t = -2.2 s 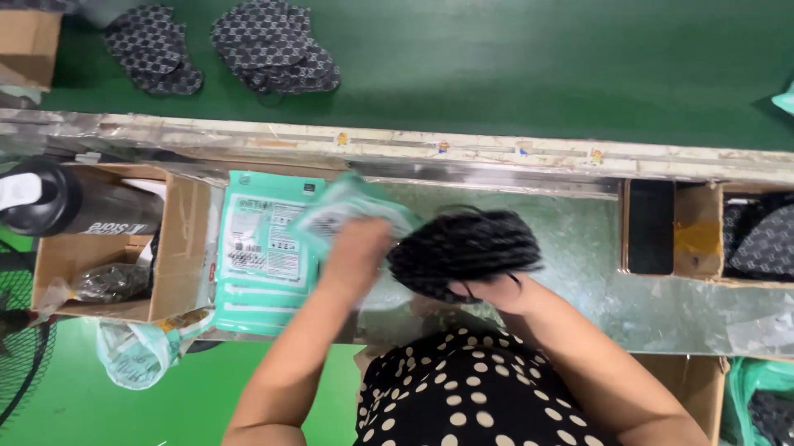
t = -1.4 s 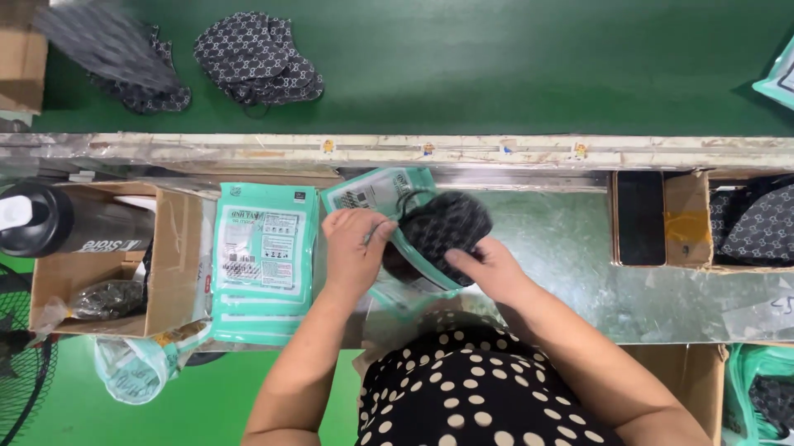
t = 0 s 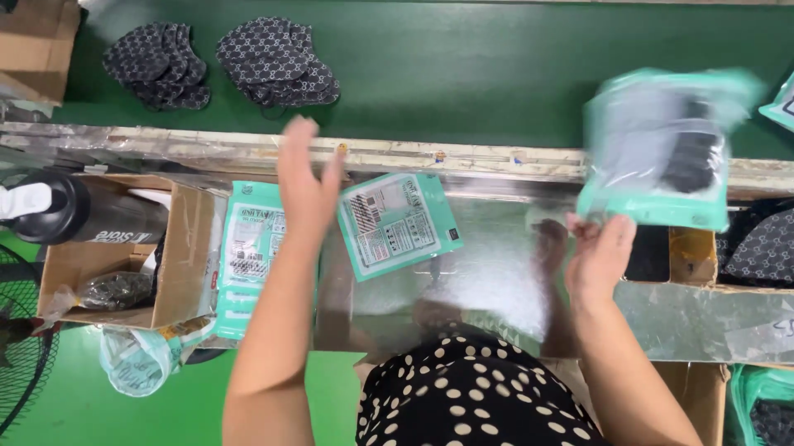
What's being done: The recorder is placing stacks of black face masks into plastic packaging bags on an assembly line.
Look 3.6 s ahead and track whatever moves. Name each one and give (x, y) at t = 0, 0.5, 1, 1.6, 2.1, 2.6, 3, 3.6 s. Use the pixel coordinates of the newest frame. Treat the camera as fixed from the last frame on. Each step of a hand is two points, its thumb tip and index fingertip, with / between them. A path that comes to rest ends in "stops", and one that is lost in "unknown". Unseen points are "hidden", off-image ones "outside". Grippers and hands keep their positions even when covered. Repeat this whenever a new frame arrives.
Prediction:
stack of black patterned masks: (680, 155) (762, 122) (762, 122) (762, 122) (762, 122) (762, 122) (762, 122) hidden
teal plastic packaging bag: (661, 149) (756, 108) stops
stack of black patterned masks: (275, 63) (289, 71) (469, 245) (516, 253) (507, 258) (518, 244) (484, 260) (444, 278)
teal plastic packaging bag: (397, 225) (397, 225) (397, 225) (404, 225) (412, 252) (444, 236) (447, 273) (457, 269)
left hand: (339, 157)/(310, 125) (305, 106)/(302, 95) (445, 281)/(437, 208) (426, 230)/(440, 211) (431, 230)/(426, 215) (446, 270)/(448, 265) (445, 243)/(437, 220) (429, 223)/(425, 229)
right hand: (607, 216)/(599, 203) (509, 255)/(511, 245) (468, 278)/(483, 223) (503, 261)/(495, 245) (501, 272)/(508, 250) (498, 267)/(499, 251) (468, 285)/(463, 267) (468, 285)/(454, 267)

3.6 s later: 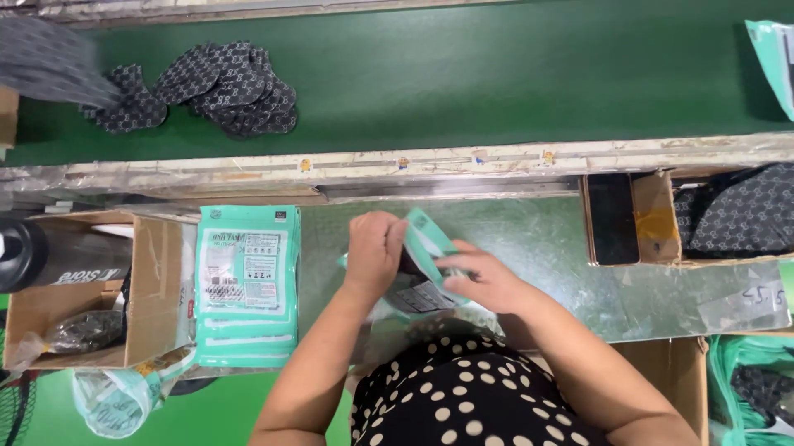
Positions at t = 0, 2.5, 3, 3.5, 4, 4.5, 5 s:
stack of black patterned masks: (416, 275) (599, 106) stops
teal plastic packaging bag: (419, 266) (585, 101) stops
stack of black patterned masks: (232, 89) (232, 89) (209, 66) (450, 243) (444, 266) (468, 251) (460, 265)
teal plastic packaging bag: (248, 270) (248, 270) (248, 270) (248, 270) (248, 270) (234, 280) (249, 269)
right hand: (446, 278)/(431, 262) (507, 224)/(508, 212) (501, 224)/(501, 215) (453, 247)/(448, 210) (436, 283)/(438, 235) (451, 266)/(444, 245) (452, 264)/(445, 255)

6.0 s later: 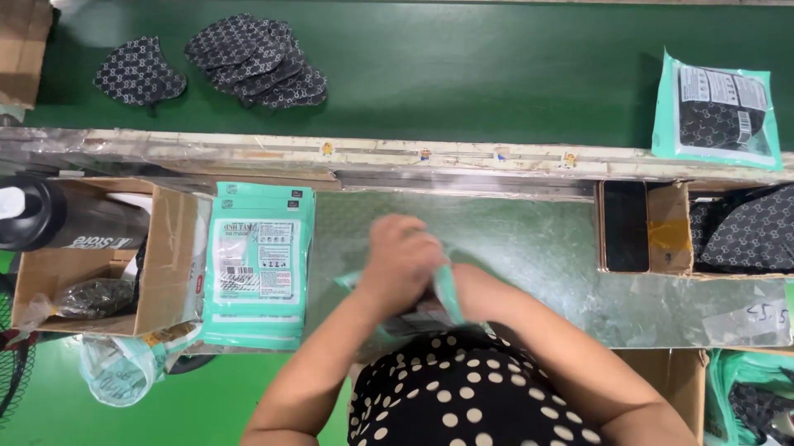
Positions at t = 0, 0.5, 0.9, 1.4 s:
stack of black patterned masks: (424, 305) (423, 293) (418, 281) (601, 84)
teal plastic packaging bag: (416, 297) (427, 284) (423, 276) (595, 76)
left hand: (423, 249)/(424, 245) (432, 264)/(428, 256) (418, 246)/(414, 239) (298, 113)/(263, 72)
right hand: (429, 300)/(428, 292) (441, 262)/(438, 259) (452, 264)/(452, 261) (488, 258)/(480, 246)

